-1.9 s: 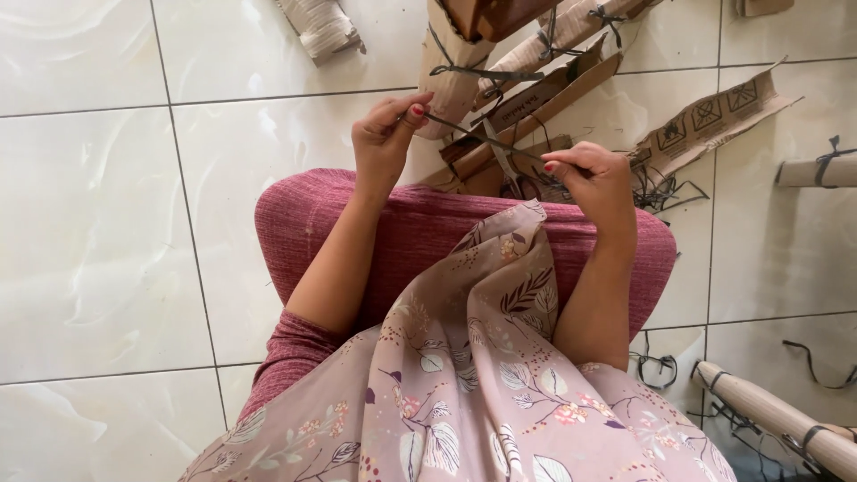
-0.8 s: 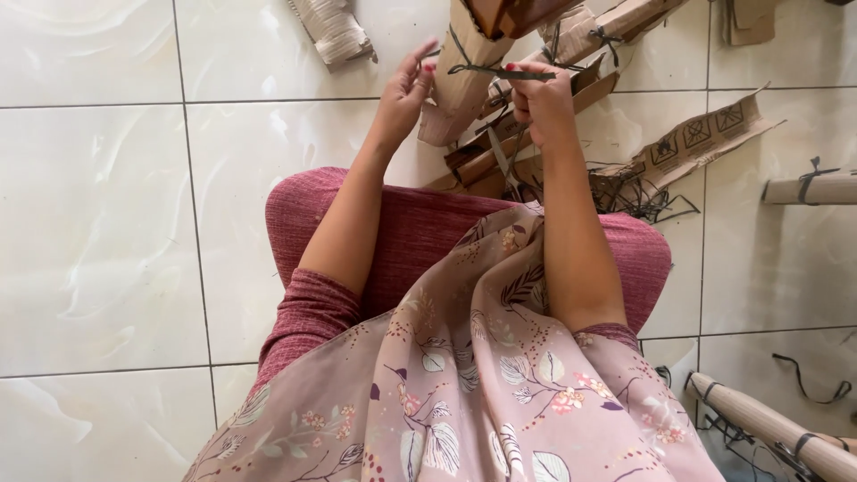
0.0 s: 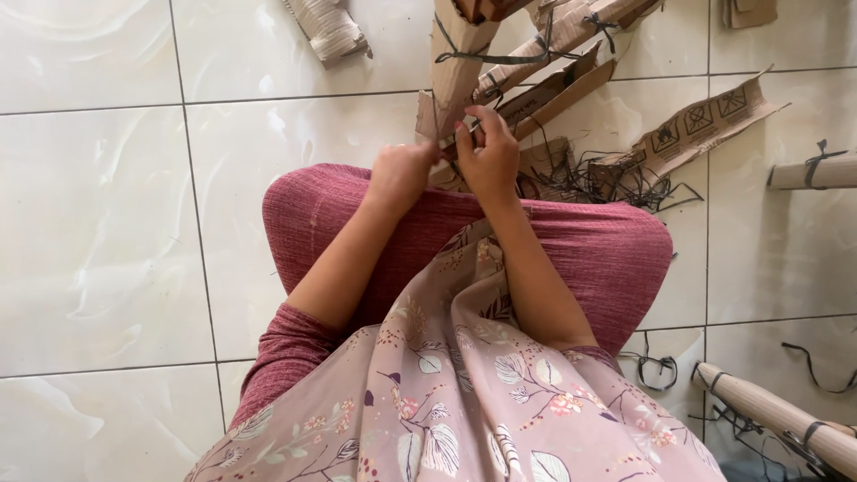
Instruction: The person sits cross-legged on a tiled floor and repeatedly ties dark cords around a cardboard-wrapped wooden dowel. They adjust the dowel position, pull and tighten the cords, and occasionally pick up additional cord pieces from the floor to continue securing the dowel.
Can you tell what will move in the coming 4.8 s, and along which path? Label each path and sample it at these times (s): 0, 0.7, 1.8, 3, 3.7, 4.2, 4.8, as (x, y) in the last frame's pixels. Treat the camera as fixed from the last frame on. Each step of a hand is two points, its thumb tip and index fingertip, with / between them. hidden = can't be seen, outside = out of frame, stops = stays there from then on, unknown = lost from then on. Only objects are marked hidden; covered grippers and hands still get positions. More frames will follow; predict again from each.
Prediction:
dark cord piece: (449, 139) (453, 129) (459, 111) (444, 106) (442, 118) (431, 95) (435, 98)
left hand: (437, 154)/(434, 162) (452, 127)/(456, 117) (460, 115)/(455, 118) (438, 105)/(438, 103) (417, 112)/(426, 115) (415, 88)/(414, 99) (442, 106)/(442, 104)
right hand: (464, 126)/(466, 110) (471, 137)/(453, 132) (463, 122)/(466, 116) (462, 116)/(454, 115) (463, 127)/(464, 126) (480, 133)/(469, 137) (476, 111)/(467, 113)

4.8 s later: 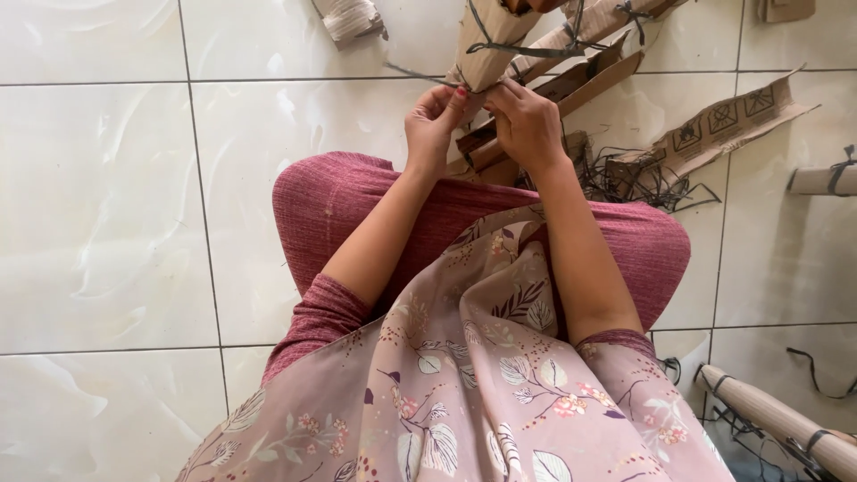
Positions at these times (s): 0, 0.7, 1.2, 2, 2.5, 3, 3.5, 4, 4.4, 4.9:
dark cord piece: (455, 84) (476, 95) stops
left hand: (463, 93)/(462, 90) (471, 95)/(472, 98) (462, 92)/(462, 99) (458, 91)/(458, 96) (459, 119)/(460, 97) (468, 103)/(454, 72) (469, 100)/(458, 70) (473, 102)/(459, 96) (469, 102)/(458, 98) (469, 104)/(450, 98)
right hand: (498, 99)/(489, 102) (486, 119)/(478, 127) (482, 102)/(481, 100) (478, 105)/(469, 97) (479, 96)/(471, 103) (482, 103)/(474, 99) (485, 100)/(476, 93) (487, 102)/(477, 100) (487, 105)/(478, 104) (482, 99)/(476, 100)

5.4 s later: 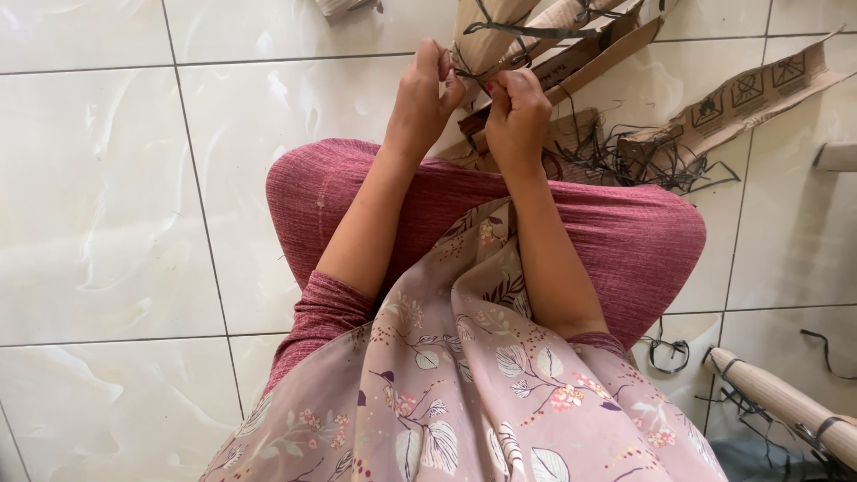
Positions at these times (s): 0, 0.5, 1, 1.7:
left hand: (448, 82)/(442, 80) (451, 64)/(443, 65) (502, 182)/(497, 163) (499, 173)/(501, 156)
right hand: (499, 85)/(490, 84) (505, 93)/(499, 97) (536, 181)/(542, 173) (508, 159)/(527, 134)

